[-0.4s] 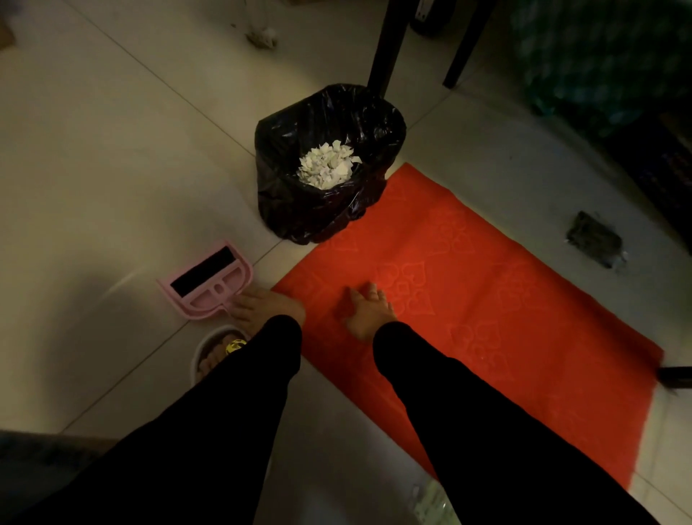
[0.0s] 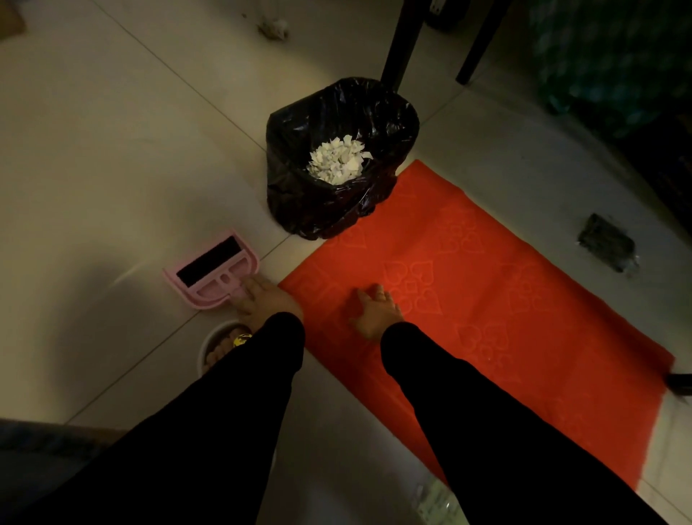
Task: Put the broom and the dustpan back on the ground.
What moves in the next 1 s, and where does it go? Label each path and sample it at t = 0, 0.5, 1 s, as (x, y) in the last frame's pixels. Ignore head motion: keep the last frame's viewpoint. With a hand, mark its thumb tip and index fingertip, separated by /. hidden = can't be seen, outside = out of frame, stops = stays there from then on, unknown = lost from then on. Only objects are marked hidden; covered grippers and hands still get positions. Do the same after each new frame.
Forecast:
pink dustpan with nested hand broom: (213, 271) (250, 245) (259, 248)
left hand: (275, 300)/(253, 274) (296, 289)/(294, 282) (345, 278)/(332, 267)
right hand: (349, 315)/(359, 285) (350, 315)/(360, 287) (386, 312)/(395, 281)

